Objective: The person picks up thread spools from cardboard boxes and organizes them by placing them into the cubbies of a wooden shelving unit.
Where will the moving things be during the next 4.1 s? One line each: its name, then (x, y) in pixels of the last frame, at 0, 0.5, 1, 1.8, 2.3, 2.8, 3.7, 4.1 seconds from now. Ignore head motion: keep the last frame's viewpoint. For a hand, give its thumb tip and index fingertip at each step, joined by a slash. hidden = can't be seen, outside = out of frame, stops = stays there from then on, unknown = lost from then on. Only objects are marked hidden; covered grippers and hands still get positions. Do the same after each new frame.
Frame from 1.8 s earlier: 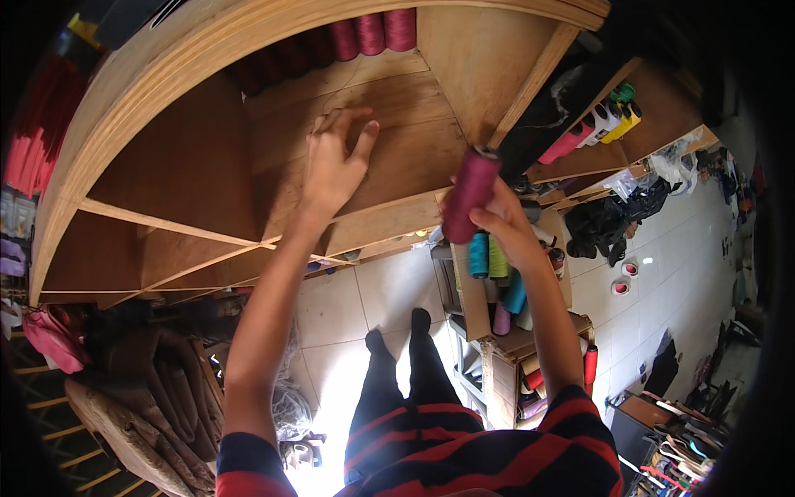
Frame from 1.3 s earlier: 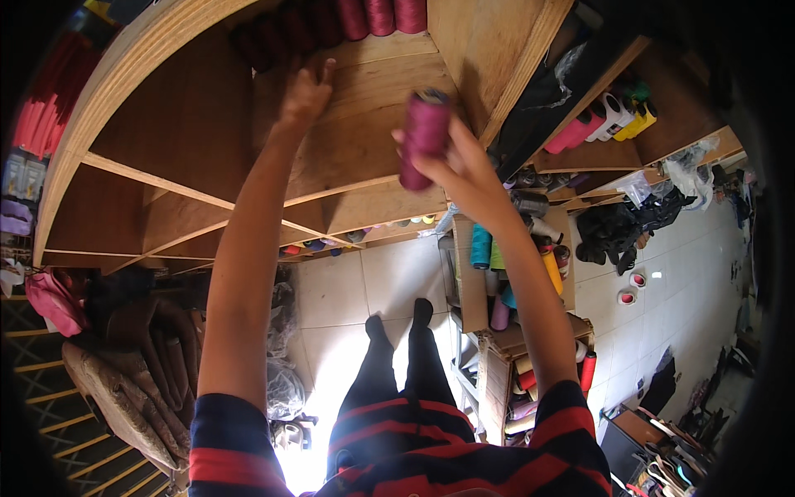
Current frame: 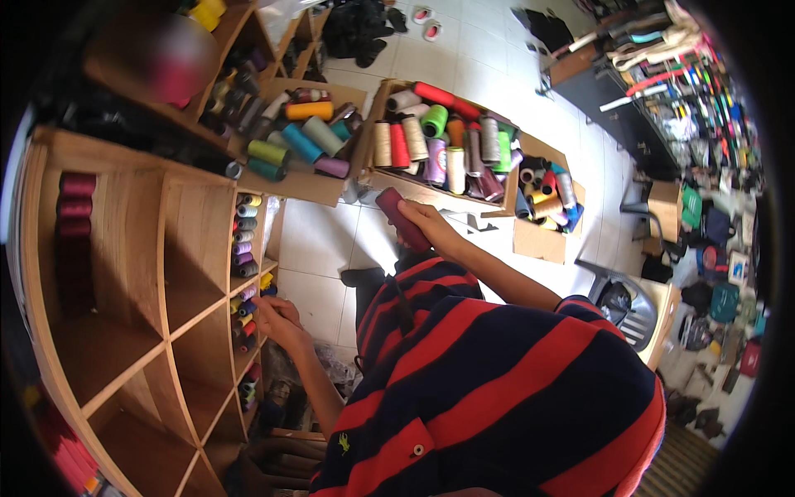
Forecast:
magenta-maroon thread spool: (402, 219) (485, 204) (518, 197) (477, 169) (437, 157) (428, 133) (428, 119) (485, 154)
left hand: (251, 298)/(280, 310) (371, 190)/(387, 202) (510, 192)/(507, 184) (483, 174)/(473, 162) (436, 147)/(428, 135) (400, 124)/(397, 118) (393, 118)/(396, 119) (485, 126)/(491, 131)
right hand: (401, 202)/(391, 219) (493, 189)/(474, 198) (528, 201)/(511, 196) (494, 178)/(482, 177) (450, 163)/(446, 158) (478, 94)/(467, 71) (529, 84)/(517, 70) (474, 170)/(482, 153)

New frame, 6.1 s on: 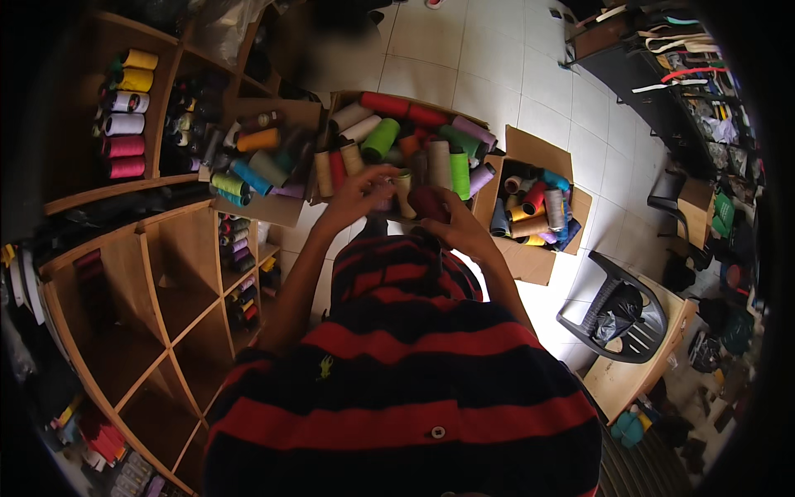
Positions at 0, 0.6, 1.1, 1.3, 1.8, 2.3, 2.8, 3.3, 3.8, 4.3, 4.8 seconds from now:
magenta-maroon thread spool: (427, 204) (394, 179) (426, 197) (428, 170) (412, 146) (398, 148) stops
dusty mauve thread spool: hidden hidden hidden hidden hidden hidden (451, 219) (450, 217) (454, 224) (461, 235) (466, 225)
left hand: (394, 192)/(394, 176) (363, 182)/(371, 189) (257, 104)/(253, 97) (260, 121)/(252, 109) (263, 128)/(256, 112) (256, 128)/(252, 113) stops
right hand: (425, 220)/(433, 185) (385, 183)/(392, 163) (418, 175)/(423, 173) (409, 171)/(432, 157) (399, 140)/(413, 128) (411, 148)/(420, 132) (440, 225)/(466, 214) (438, 224)/(462, 214) (448, 230)/(464, 235) (458, 248)/(471, 245) (463, 241)/(481, 217)

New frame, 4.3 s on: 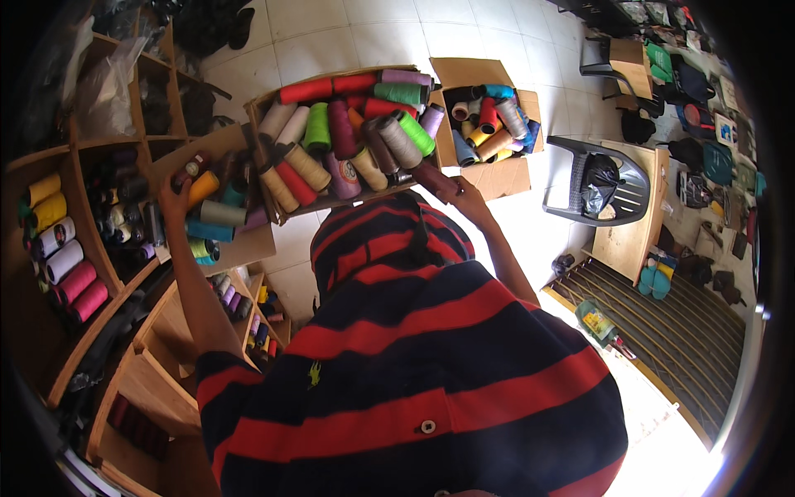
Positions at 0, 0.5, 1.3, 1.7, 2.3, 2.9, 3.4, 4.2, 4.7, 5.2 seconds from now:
slim red thread spool: (296, 183) (296, 183) (296, 183) (296, 192) (264, 191) (302, 134) (328, 101) (309, 104) (289, 133) (296, 367)
red thread spool: (354, 83) (354, 83) (354, 83) (354, 83) (352, 88) (381, 61) (439, 121) (435, 133) (434, 142) (346, 311)
left hand: (188, 180)/(174, 170) (192, 180)/(171, 172) (296, 182)/(276, 159) (299, 185)/(281, 178) (269, 162)/(257, 151) (328, 94)/(334, 81) (363, 94)/(349, 102) (340, 81)/(333, 90) (270, 98)/(285, 88) (248, 375)/(240, 327)
right hand: (439, 195)/(448, 185) (439, 185)/(446, 155) (412, 101)/(406, 92) (367, 84)/(361, 74) (355, 97)/(341, 80) (392, 56)/(394, 40) (425, 101)/(434, 88) (420, 101)/(423, 90) (447, 111)/(425, 95) (328, 335)/(306, 327)

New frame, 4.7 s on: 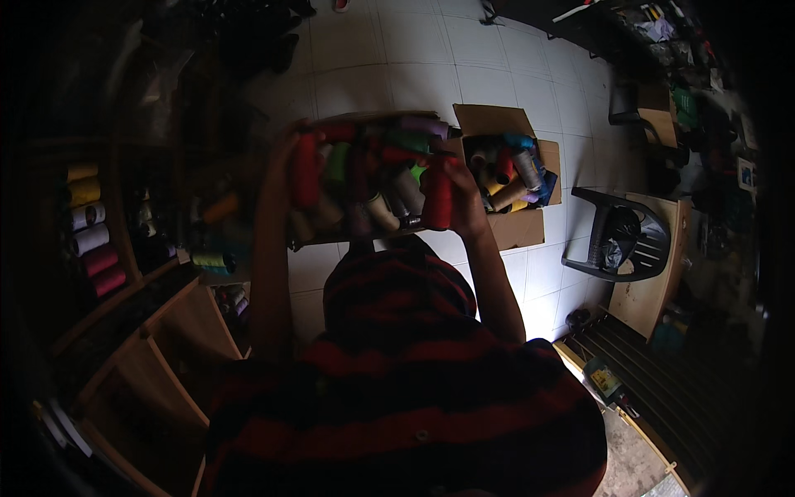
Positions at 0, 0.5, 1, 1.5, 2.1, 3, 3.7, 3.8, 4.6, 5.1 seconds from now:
slim red thread spool: (304, 170) (280, 364) (300, 438) (304, 436) (308, 432) (287, 391) (272, 372) (264, 381) (256, 392) (273, 388)
red thread spool: (437, 193) (331, 348) (325, 382) (317, 439) (309, 446) (242, 419) (227, 376) (239, 385) (248, 408) (149, 418)
left hand: (292, 135)/(308, 126) (235, 378)/(237, 335) (271, 456)/(263, 428) (288, 445)/(281, 428) (299, 439)/(287, 427) (280, 397)/(269, 391) (266, 380)/(264, 374) (250, 386)/(247, 379) (253, 408)/(245, 396) (269, 403)/(263, 389)
right hand: (451, 164)/(435, 146) (313, 357)/(296, 347) (317, 380)/(312, 372) (318, 430)/(309, 427) (310, 443)/(308, 438) (256, 421)/(254, 420) (235, 388)/(236, 378) (247, 397)/(246, 387) (252, 408)/(250, 402) (144, 433)/(133, 433)

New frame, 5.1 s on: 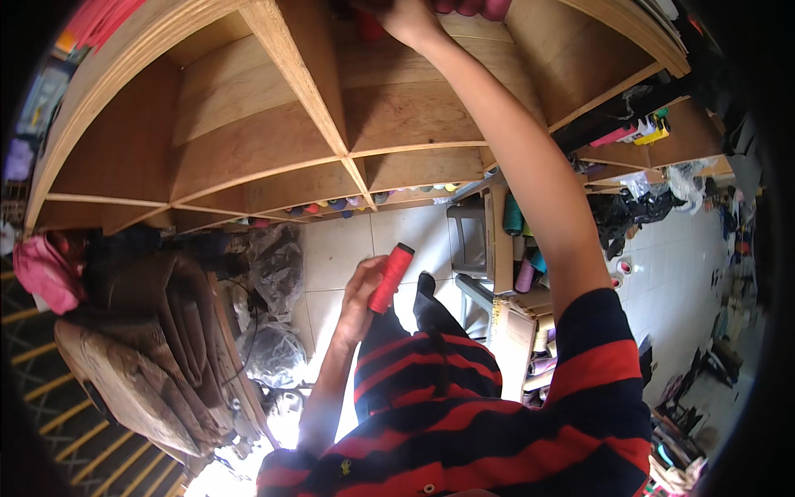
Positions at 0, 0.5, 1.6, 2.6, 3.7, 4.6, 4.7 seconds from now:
slim red thread spool: (390, 277) (388, 293) (397, 107) (366, 7) hidden hidden hidden
red thread spool: (370, 21) (343, 12) (337, 11) (337, 11) hidden hidden hidden
red thread spool: hidden hidden hidden hidden (556, 461) (542, 447) (535, 440)
left hand: (379, 275)/(387, 259) (377, 290)/(385, 276) (388, 163)/(360, 126) (375, 224)/(373, 203) (541, 340)/(542, 338) (533, 441)/(540, 428) (525, 435)/(535, 424)
right hand: outside outside (395, 135)/(403, 106) (357, 3)/outside (542, 424)/(549, 422) (506, 476)/(507, 473) (503, 480)/(503, 477)

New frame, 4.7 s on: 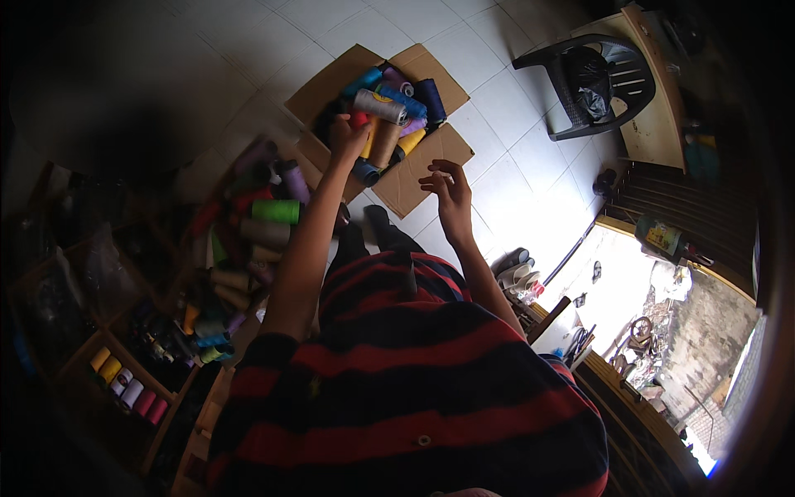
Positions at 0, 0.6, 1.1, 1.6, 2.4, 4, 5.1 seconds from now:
red thread spool: (359, 121) (353, 137) (330, 161) (332, 181) (221, 240) (183, 277) (188, 299)
red thread spool: (205, 217) (205, 217) (205, 217) (205, 217) (205, 217) (206, 284) (211, 306)
left hand: (368, 121)/(348, 114) (349, 140)/(345, 141) (325, 172)/(323, 164) (310, 206)/(304, 194) (211, 233)/(217, 227) (200, 267)/(194, 254) (206, 288)/(200, 288)
right hand: (435, 174)/(432, 166) (400, 140)/(401, 132) (325, 120)/(331, 94) (309, 169)/(313, 152) (253, 239)/(242, 216) (225, 235)/(215, 224) (254, 197)/(241, 190)

